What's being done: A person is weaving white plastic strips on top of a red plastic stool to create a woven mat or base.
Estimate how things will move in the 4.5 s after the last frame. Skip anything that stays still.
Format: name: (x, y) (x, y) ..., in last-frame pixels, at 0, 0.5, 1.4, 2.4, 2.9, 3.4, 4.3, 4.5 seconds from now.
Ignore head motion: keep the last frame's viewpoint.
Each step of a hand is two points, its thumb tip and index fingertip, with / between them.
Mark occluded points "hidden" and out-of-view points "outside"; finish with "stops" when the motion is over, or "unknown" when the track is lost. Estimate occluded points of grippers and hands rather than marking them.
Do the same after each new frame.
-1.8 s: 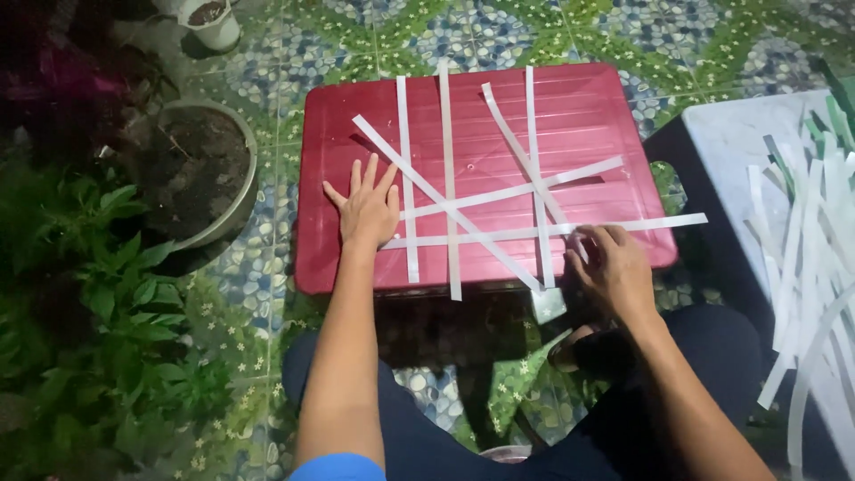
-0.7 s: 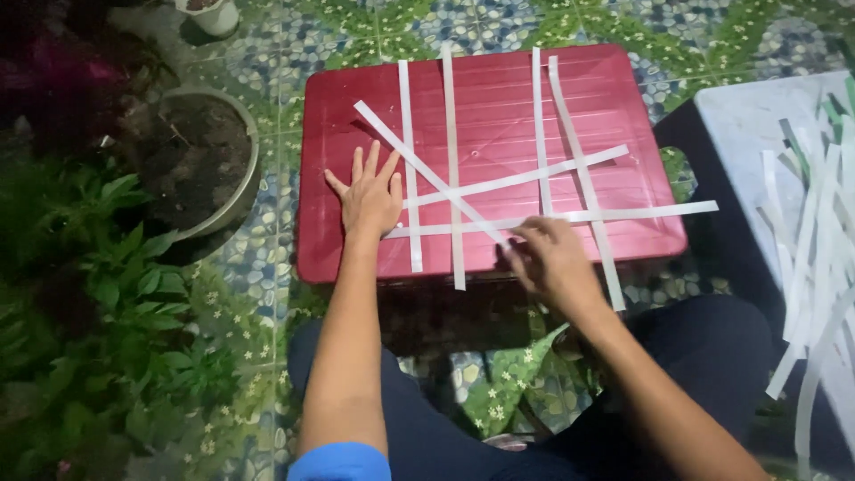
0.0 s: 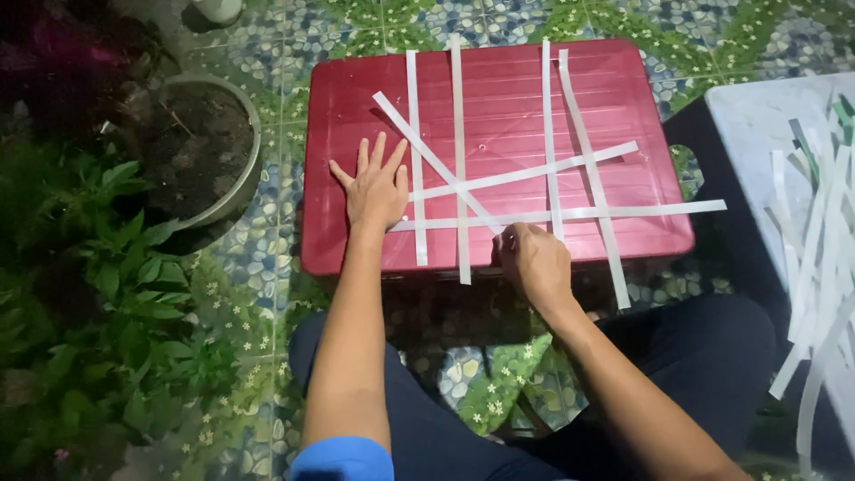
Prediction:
beige-white plastic strip: (460, 160) (460, 160) (464, 156) (420, 163) stops
straight white plastic strip: (457, 186) (498, 178) (493, 171) (493, 171) (493, 171) (458, 179) (433, 174) (433, 174)
right hand: (502, 244)/(506, 245) (496, 233)/(504, 230) (447, 249)/(460, 182) (434, 249)/(434, 176) (522, 245)/(501, 187) (471, 253)/(462, 196) (455, 237)/(449, 176) (544, 218)/(530, 158)

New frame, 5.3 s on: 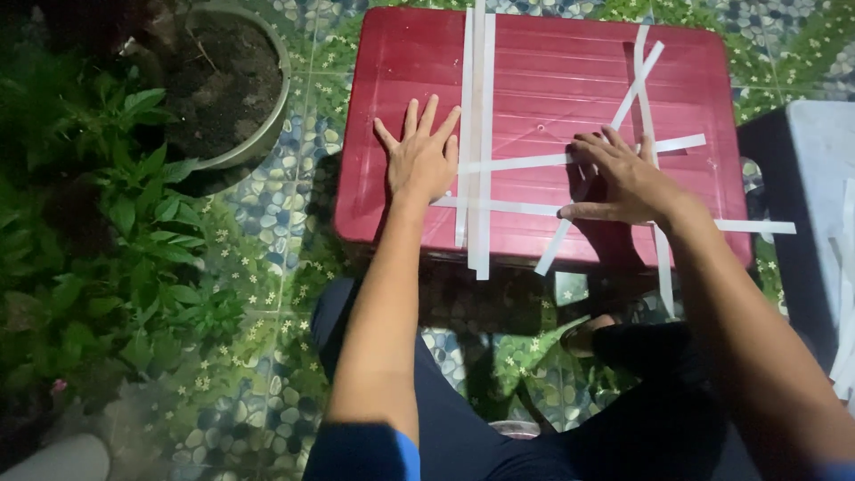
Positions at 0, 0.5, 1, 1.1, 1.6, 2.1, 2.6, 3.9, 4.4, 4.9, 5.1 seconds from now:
thin white plastic strip: (600, 155) (585, 161) (579, 157) (565, 157) (496, 155) (495, 153) stops
curved white plastic strip: (652, 168) (649, 170) (644, 167) (635, 169) (635, 169) (635, 169) (626, 171) (503, 162) stops
long white plastic strip: (608, 214) (608, 214) (608, 214) (608, 214) (608, 214) (608, 214) (608, 214) (608, 214) (603, 193) (595, 178) (595, 177)
left hand: (453, 139)/(459, 113) (450, 140)/(456, 113) (451, 141)/(457, 113) (451, 140)/(456, 113) (451, 141)/(458, 113) (452, 139)/(458, 111) (454, 138)/(459, 109) (455, 139)/(460, 112) (453, 142)/(459, 111) (451, 158)/(459, 130) (441, 193)/(456, 151)
right hand: (565, 222)/(571, 147) (554, 219)/(576, 136) (548, 222)/(576, 130) (539, 226)/(560, 128) (497, 225)/(501, 126) (588, 190)/(591, 108) (640, 214)/(623, 151) (516, 236)/(511, 160) (511, 208)/(510, 167) (508, 193)/(506, 174) (507, 189)/(504, 172)

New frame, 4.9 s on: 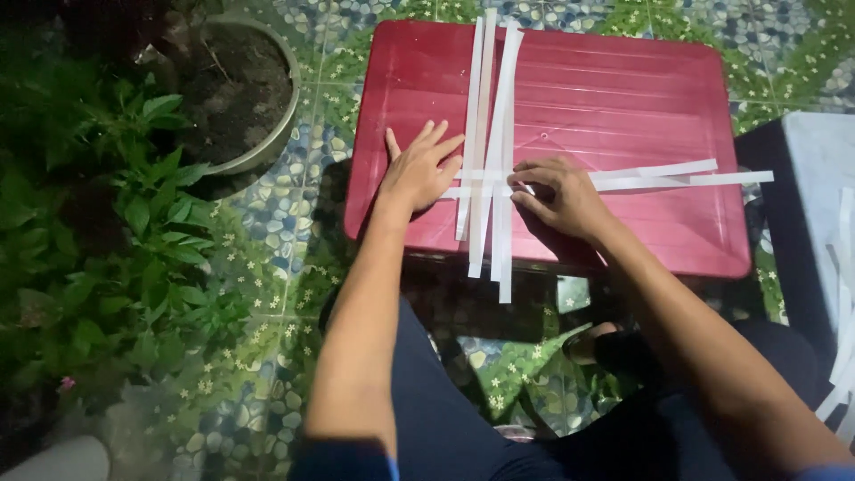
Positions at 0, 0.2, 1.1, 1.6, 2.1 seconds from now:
left hand: (457, 164)/(465, 138) (448, 198)/(463, 158) (452, 188)/(459, 166) (473, 185)/(483, 139) (518, 224)/(530, 167)

